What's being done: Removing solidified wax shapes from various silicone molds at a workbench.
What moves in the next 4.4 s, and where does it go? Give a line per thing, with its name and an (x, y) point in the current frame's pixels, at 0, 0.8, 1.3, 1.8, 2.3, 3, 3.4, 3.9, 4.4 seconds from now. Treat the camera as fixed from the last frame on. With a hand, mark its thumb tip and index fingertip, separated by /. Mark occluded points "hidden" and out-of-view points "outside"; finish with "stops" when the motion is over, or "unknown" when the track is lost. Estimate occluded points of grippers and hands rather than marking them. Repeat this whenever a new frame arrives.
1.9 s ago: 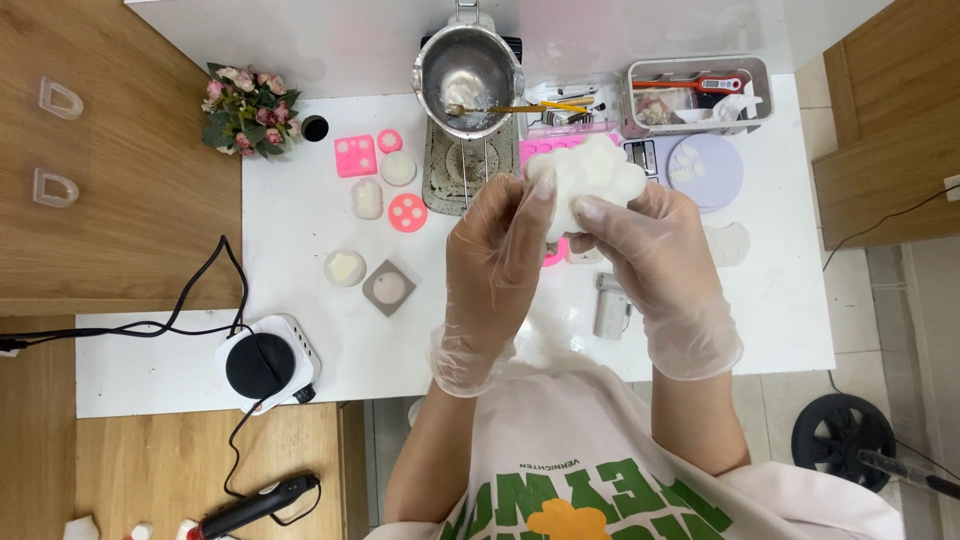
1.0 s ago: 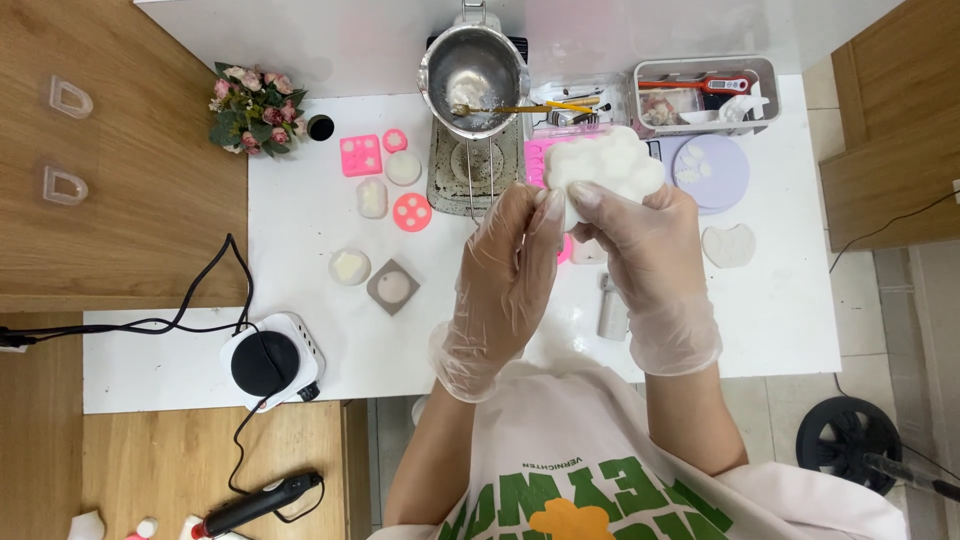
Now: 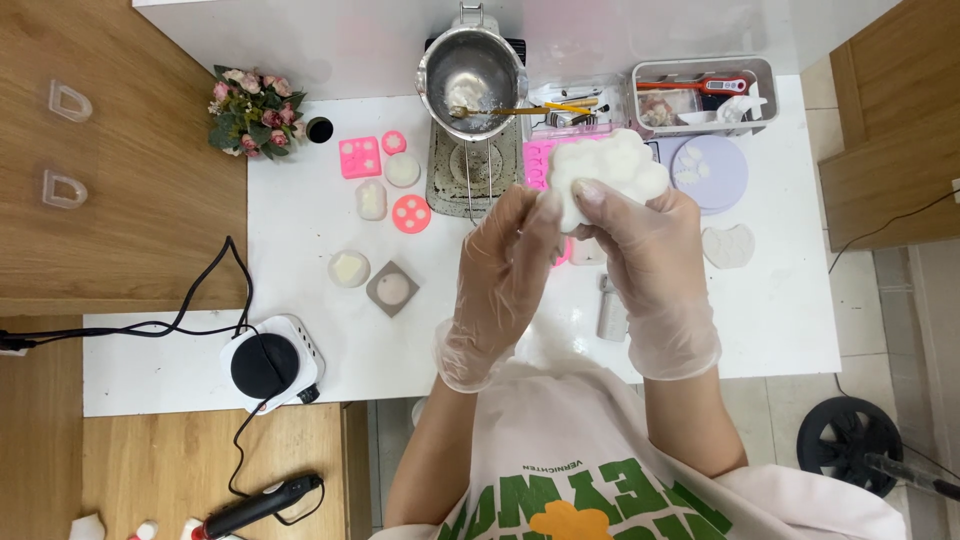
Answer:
white flower-shaped silicone mold: (605, 175) (604, 176) (604, 176) (601, 173) (612, 173) (616, 176) (605, 182) (590, 189) (511, 170)
left hand: (537, 195)/(567, 245) (542, 198)/(545, 227) (539, 197)/(541, 229) (563, 213)/(559, 225) (569, 222)/(570, 213) (590, 247)/(579, 228) (587, 239)/(573, 218) (521, 197)/(551, 192) (473, 177)/(476, 179)
right hand: (575, 193)/(587, 193) (554, 212)/(572, 205) (553, 211)/(572, 201) (569, 190)/(577, 202) (577, 195)/(591, 181) (574, 197)/(595, 181) (663, 146)/(600, 172) (661, 188)/(600, 160) (573, 172)/(577, 121)

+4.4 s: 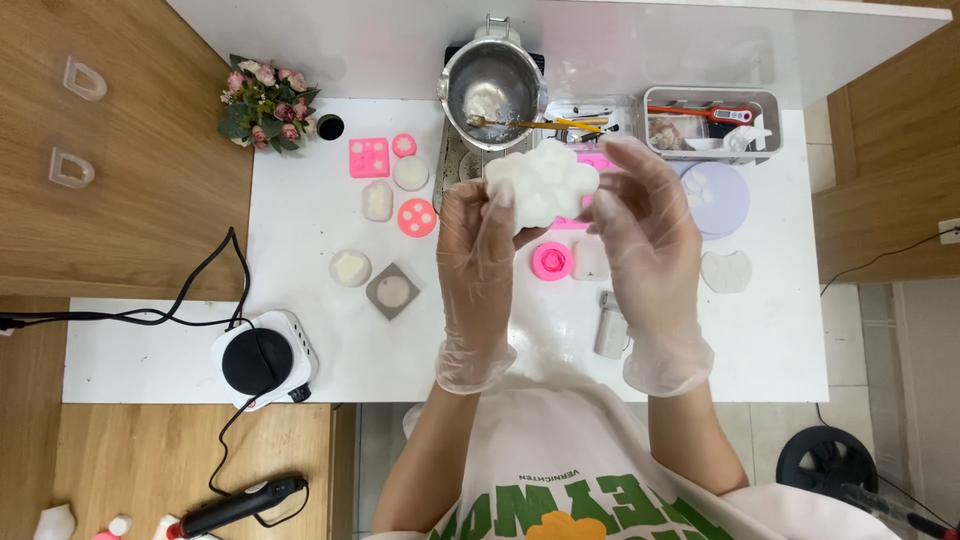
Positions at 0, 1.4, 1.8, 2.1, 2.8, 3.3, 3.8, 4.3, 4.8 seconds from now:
white flower-shaped silicone mold: (542, 185) (541, 201) (531, 215) (522, 199) (593, 261) (561, 223) (565, 224) (575, 224) (564, 221)
left hand: (505, 189)/(504, 190) (513, 209)/(512, 204) (506, 196)/(495, 185) (501, 198)/(507, 174) (575, 265)/(567, 244) (539, 247)/(538, 224) (547, 251)/(546, 226) (538, 239)/(542, 216) (544, 227)/(532, 210)
right hand: (601, 190)/(609, 141) (575, 201)/(599, 147) (574, 212)/(588, 167) (529, 252)/(547, 217) (626, 192)/(621, 196) (569, 229)/(583, 188) (570, 234)/(591, 194) (627, 206)/(661, 147) (594, 209)/(609, 196)

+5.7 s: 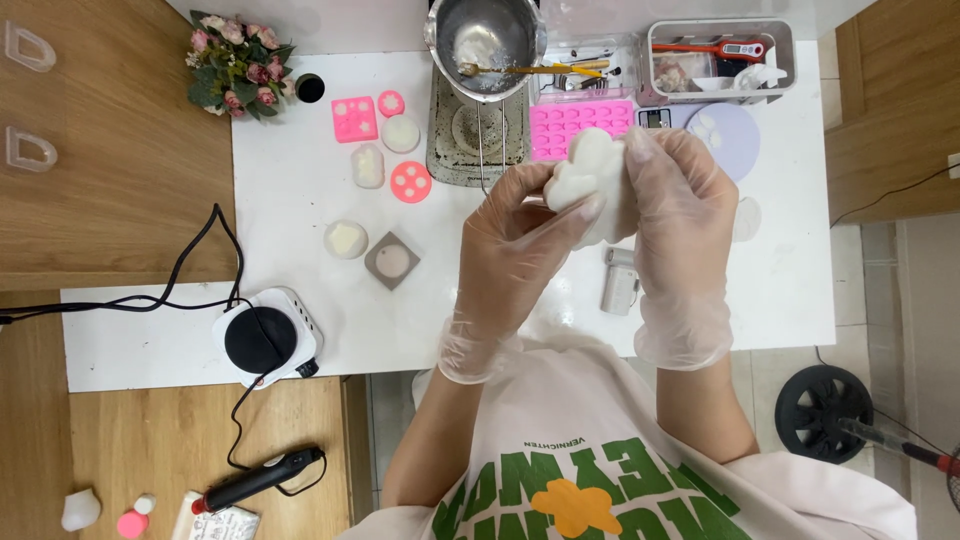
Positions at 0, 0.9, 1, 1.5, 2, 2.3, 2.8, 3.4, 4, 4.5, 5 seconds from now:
white flower-shaped silicone mold: (593, 185) (578, 166) (575, 163) (573, 168) (576, 170) (577, 174) (579, 175) (582, 176) (584, 177) (577, 173) (580, 183)
left hand: (600, 207)/(574, 176) (578, 200)/(568, 158) (572, 200)/(566, 161) (575, 202)/(568, 164) (583, 205)/(570, 171) (586, 208)/(571, 172) (584, 208)/(569, 171) (585, 206)/(574, 175) (590, 208)/(575, 172) (589, 203)/(570, 181) (573, 182)/(558, 173)
right hand: (641, 139)/(633, 156) (604, 161)/(620, 136) (596, 165)/(617, 132) (596, 175)/(618, 131) (597, 185)/(620, 138) (594, 191)/(618, 145) (600, 187)/(618, 142) (594, 184)/(621, 146) (594, 189)/(622, 147) (594, 186)/(619, 135) (614, 155)/(598, 160)

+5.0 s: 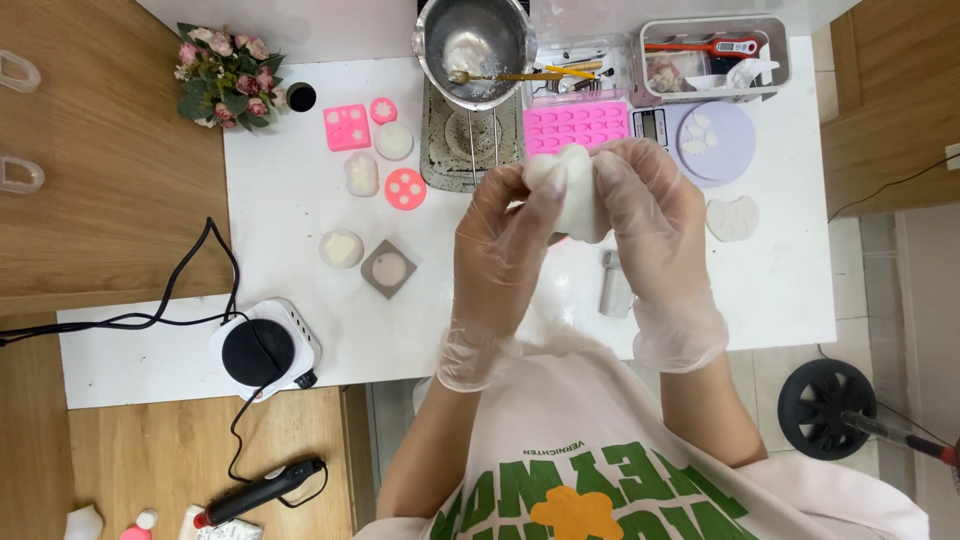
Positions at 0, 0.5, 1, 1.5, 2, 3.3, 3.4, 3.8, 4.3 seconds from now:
white flower-shaped silicone mold: (571, 191) (580, 213) (574, 196) (572, 195) (572, 192) (561, 150) (564, 159) (579, 188) (596, 212)
left hand: (564, 190)/(549, 180) (555, 179)/(573, 191) (548, 170)/(552, 184) (557, 188)/(564, 171) (546, 168)/(555, 177) (498, 147)/(517, 153) (497, 153)/(520, 162) (506, 183)/(528, 190) (545, 203)/(564, 213)
right hand: (604, 162)/(589, 167) (602, 179)/(601, 203) (602, 168)/(620, 138) (595, 180)/(601, 148) (610, 172)/(613, 132) (570, 263)/(568, 245) (581, 263)/(568, 240) (619, 206)/(603, 181) (617, 185)/(641, 155)

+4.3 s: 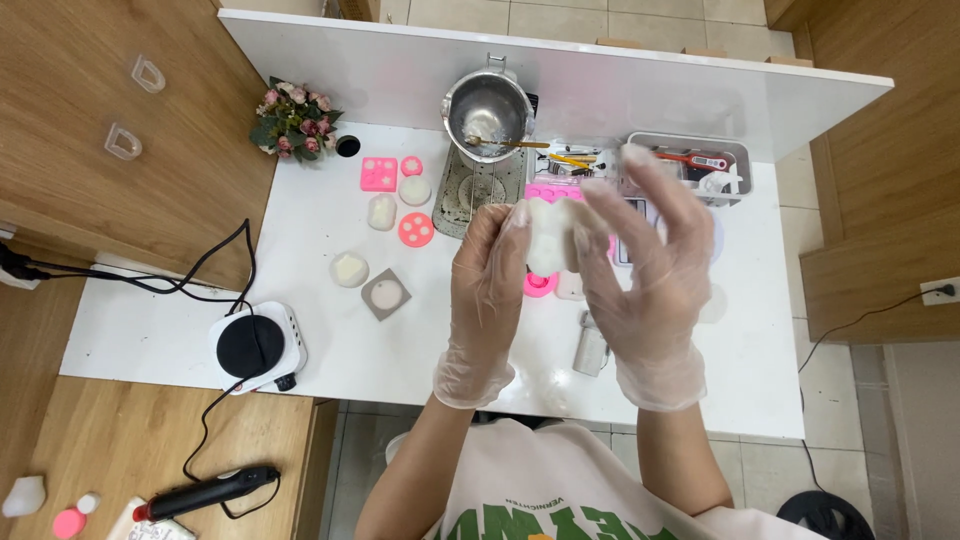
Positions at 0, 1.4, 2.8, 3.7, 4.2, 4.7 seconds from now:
white flower-shaped silicone mold: (557, 235) (551, 168) (540, 193) (538, 210) (519, 208) (517, 206)
left hand: (517, 222)/(532, 235) (551, 178)/(557, 163) (538, 191)/(538, 205) (552, 223)/(537, 218) (531, 208)/(524, 215) (525, 208)/(524, 212)
right hand: (575, 218)/(587, 188) (565, 193)/(601, 139) (555, 215)/(582, 164) (558, 230)/(577, 173) (532, 244)/(553, 173) (534, 238)/(549, 170)

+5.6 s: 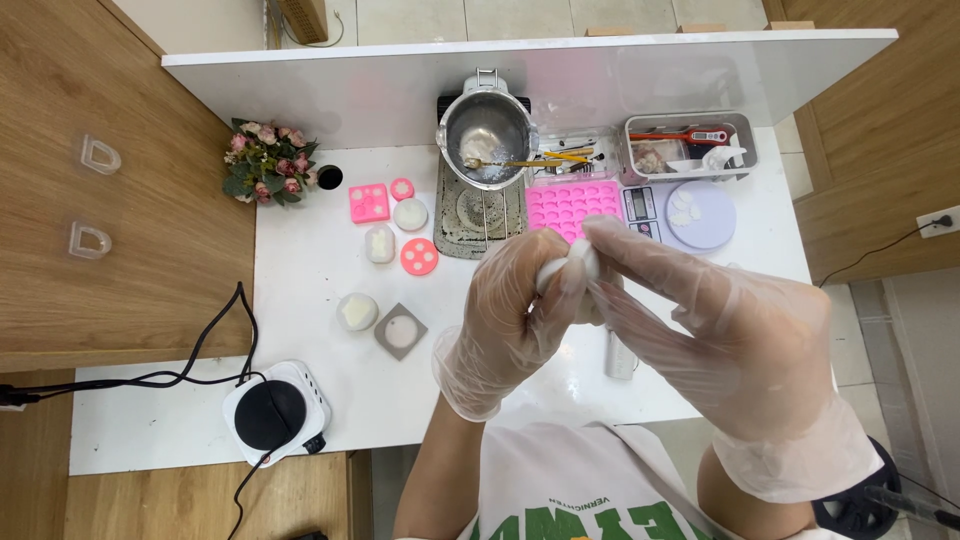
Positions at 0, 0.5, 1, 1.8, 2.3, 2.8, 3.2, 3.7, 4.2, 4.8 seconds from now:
white flower-shaped silicone mold: (571, 270) (576, 267) (575, 264) (598, 287) (610, 286) (672, 300) (752, 292) (778, 276) (762, 261) (759, 249)
small white wax piece: hidden hidden hidden hidden (619, 229) (685, 245) (761, 248) (824, 234) (739, 215) (687, 188)
left hand: (581, 269)/(571, 284) (588, 266)/(581, 265) (582, 253)/(569, 279) (580, 247)/(565, 289) (571, 251)/(580, 260) (640, 264)/(643, 271) (712, 250)/(718, 277) (741, 236)/(745, 260) (721, 221)/(730, 250) (718, 216)/(730, 246)
right hand: (594, 292)/(609, 232) (601, 304)/(614, 228) (588, 283)/(602, 223) (614, 259)/(624, 231) (649, 241)/(638, 212) (674, 273)/(700, 231) (742, 282)/(775, 235) (811, 255)/(832, 225) (736, 222)/(742, 211) (688, 194)/(691, 186)

